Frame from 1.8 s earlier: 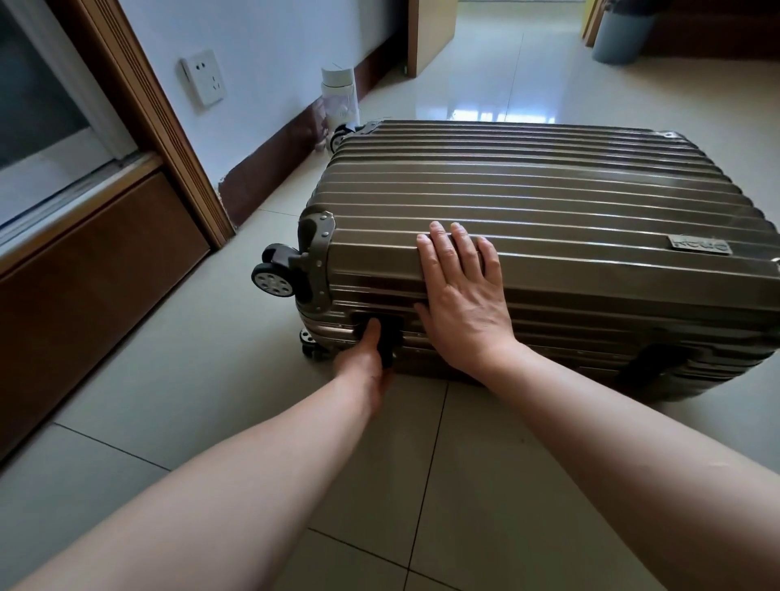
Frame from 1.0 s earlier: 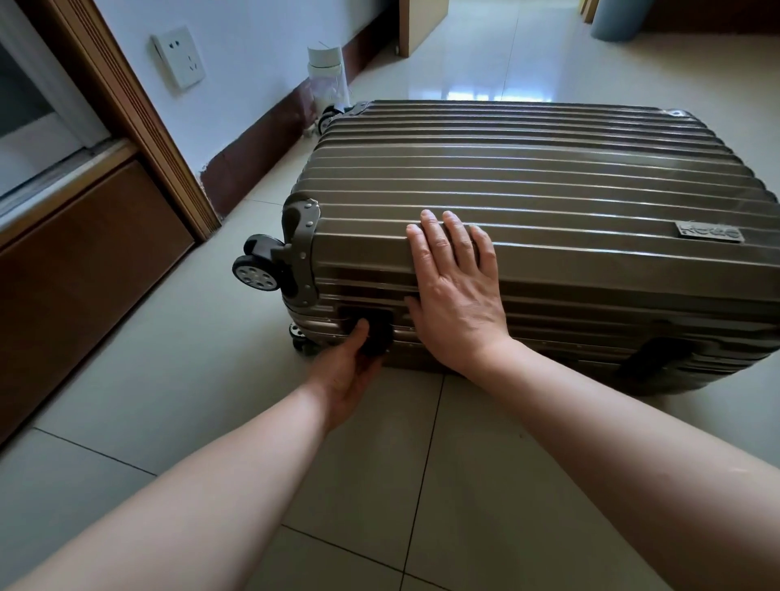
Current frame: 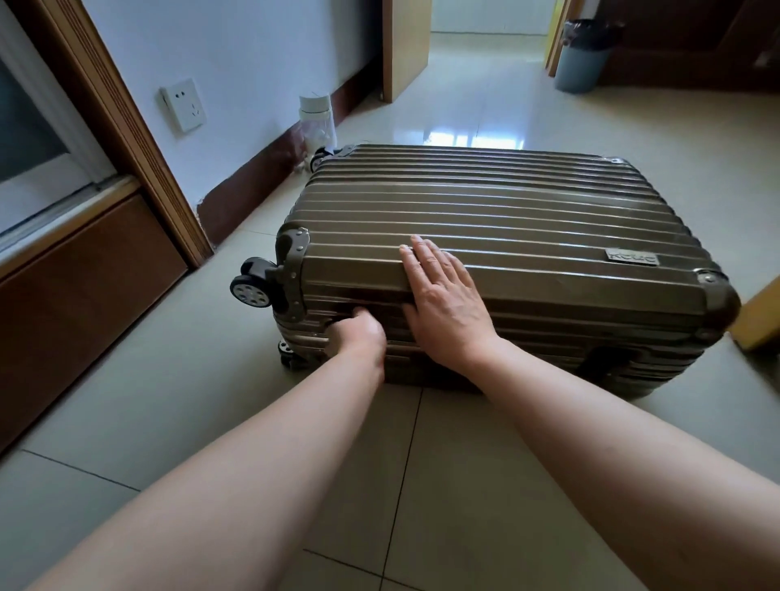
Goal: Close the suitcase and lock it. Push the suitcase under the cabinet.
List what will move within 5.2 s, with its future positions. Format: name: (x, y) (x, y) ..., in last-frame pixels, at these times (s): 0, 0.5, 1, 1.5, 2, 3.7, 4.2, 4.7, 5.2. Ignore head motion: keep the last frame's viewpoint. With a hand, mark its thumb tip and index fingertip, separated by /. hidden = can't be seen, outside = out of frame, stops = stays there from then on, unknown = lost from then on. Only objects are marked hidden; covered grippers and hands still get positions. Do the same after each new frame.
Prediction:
bronze ribbed hard-shell suitcase: (500, 262) (490, 258) (486, 257) (475, 257) (468, 254) (451, 260) (483, 260) (490, 244) (519, 192)
left hand: (357, 305)/(354, 322) (491, 272)/(446, 232) (492, 275)/(439, 232) (519, 262)/(473, 212) (569, 262)/(503, 230) (643, 290)/(617, 242) (641, 300)/(617, 248) (670, 172)/(601, 139) outside
right hand: (407, 295)/(404, 240) (526, 302)/(582, 232) (535, 304)/(582, 237) (620, 264)/(655, 241) (604, 274)/(649, 275) (601, 347)/(596, 349) unknown

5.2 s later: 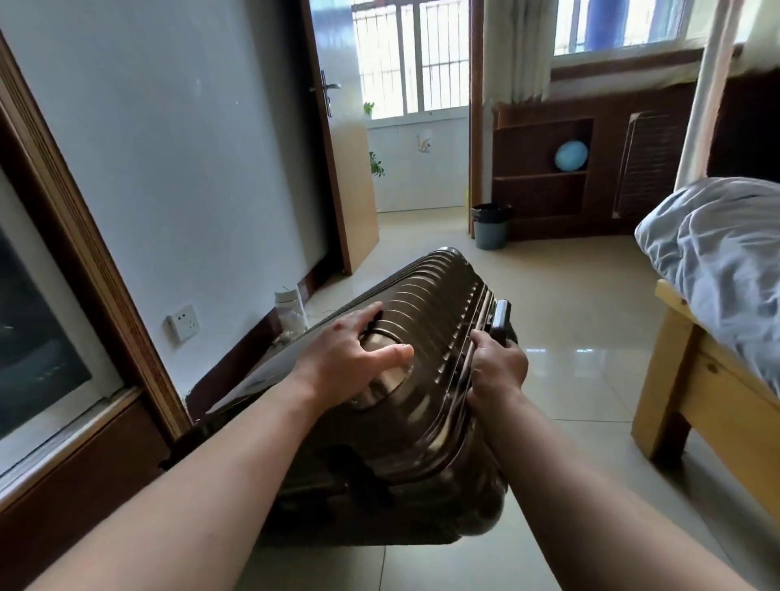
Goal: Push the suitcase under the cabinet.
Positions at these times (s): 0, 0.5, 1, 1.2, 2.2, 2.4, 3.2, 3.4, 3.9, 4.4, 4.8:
bronze ribbed hard-shell suitcase: (378, 408) (331, 361) (287, 329) (260, 332) (274, 324) (306, 325) (367, 327) (382, 329) (389, 333) (428, 322) (442, 304)
left hand: (414, 347)/(388, 297) (309, 239)/(287, 237) (239, 212)/(230, 227) (201, 211)/(202, 230) (186, 222)/(197, 251) (214, 224)/(226, 254) (297, 203)/(304, 197) (342, 198)/(352, 217) (341, 198)/(354, 207) (390, 189)/(393, 206) (409, 184)/(411, 201)
right hand: (467, 333)/(469, 332) (399, 237)/(401, 243) (328, 196)/(326, 203) (289, 187)/(303, 202) (289, 168)/(300, 196) (308, 169)/(317, 192) (360, 213)/(389, 211) (389, 204)/(417, 189) (384, 196)/(397, 204) (422, 184)/(435, 190) (441, 180)/(449, 185)

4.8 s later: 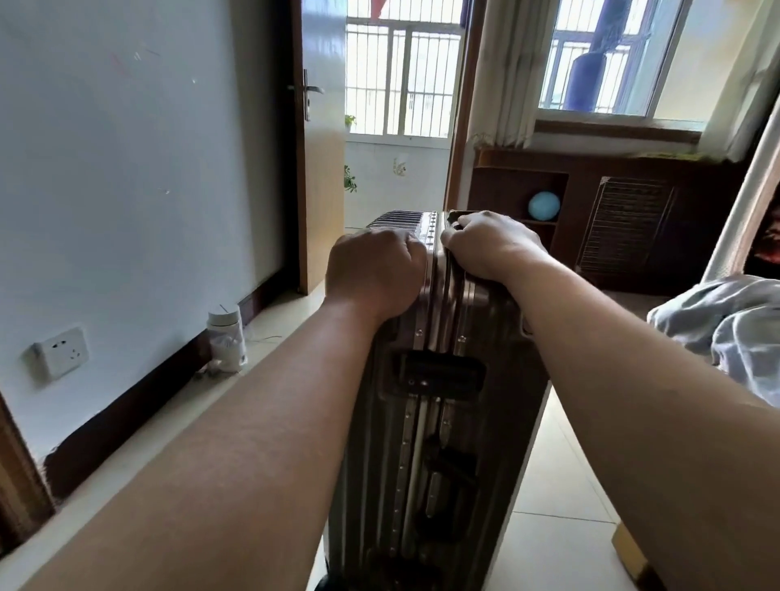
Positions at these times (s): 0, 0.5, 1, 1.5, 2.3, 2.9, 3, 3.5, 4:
bronze ribbed hard-shell suitcase: (433, 402) (462, 294) (463, 253) (467, 233) (452, 212) (491, 207) (499, 206) (537, 207) (570, 204)
left hand: (410, 229)/(406, 250) (442, 230)/(436, 226) (447, 233)/(432, 226) (445, 232)/(432, 223) (431, 220)/(427, 214) (471, 209)/(468, 205) (478, 208)/(476, 204) (519, 208)/(516, 206) (560, 204)/(556, 205)
right hand: (450, 228)/(456, 234) (470, 224)/(482, 211) (471, 224)/(484, 215) (470, 223)/(482, 213) (453, 211)/(473, 204) (485, 211)/(507, 206) (492, 211)/(513, 207) (531, 211)/(548, 208) (570, 210)/(586, 207)

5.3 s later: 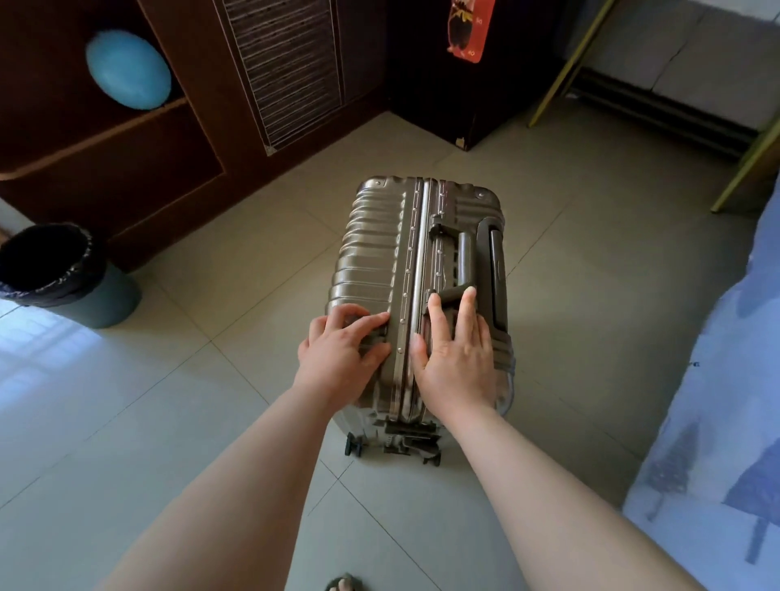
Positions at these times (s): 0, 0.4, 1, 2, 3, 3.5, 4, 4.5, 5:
bronze ribbed hard-shell suitcase: (418, 311) (438, 237) (481, 157) (519, 70) (527, 29) (508, 7) (496, 2) outside outside
left hand: (388, 339)/(388, 308) (415, 259)/(413, 237) (456, 168)/(454, 160) (511, 84)/(496, 73) (524, 41)/(502, 35) (515, 20)/(493, 15) (497, 10)/(476, 6) (487, 6)/(467, 1) (483, 6)/(462, 1)
right hand: (418, 334)/(435, 294) (441, 251)/(457, 230) (480, 165)/(492, 143) (525, 79)/(528, 61) (537, 32)/(531, 16) (524, 8)/(513, 2) (504, 6)/outside outside (491, 3)/(482, 0)

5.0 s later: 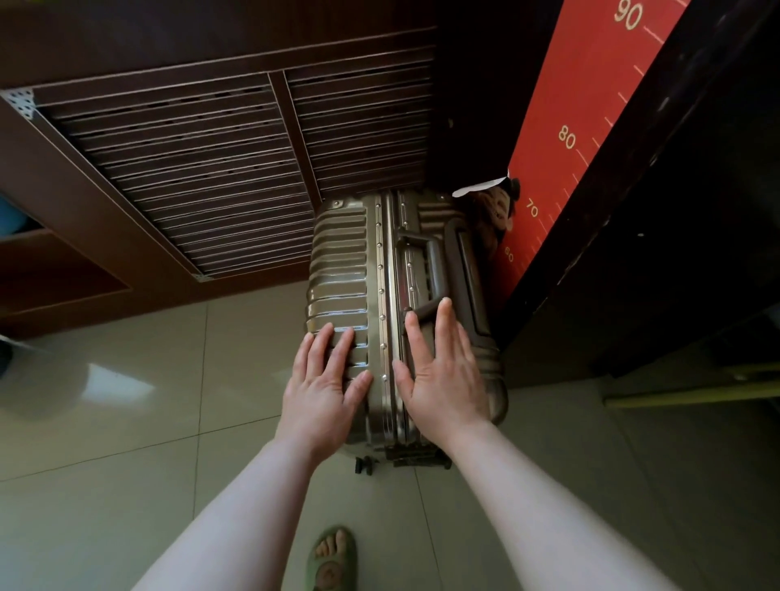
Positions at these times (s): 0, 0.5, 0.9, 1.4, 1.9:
bronze ribbed hard-shell suitcase: (402, 327) (384, 258) (377, 231) (378, 207) (383, 199)
left hand: (367, 367)/(347, 322) (364, 287)/(345, 255) (359, 256)/(343, 227) (367, 228)/(351, 203) (381, 218)/(361, 193)
right hand: (399, 361)/(417, 322) (388, 276)/(400, 234) (383, 246)/(393, 208) (391, 222)/(399, 187) (404, 207)/(408, 176)

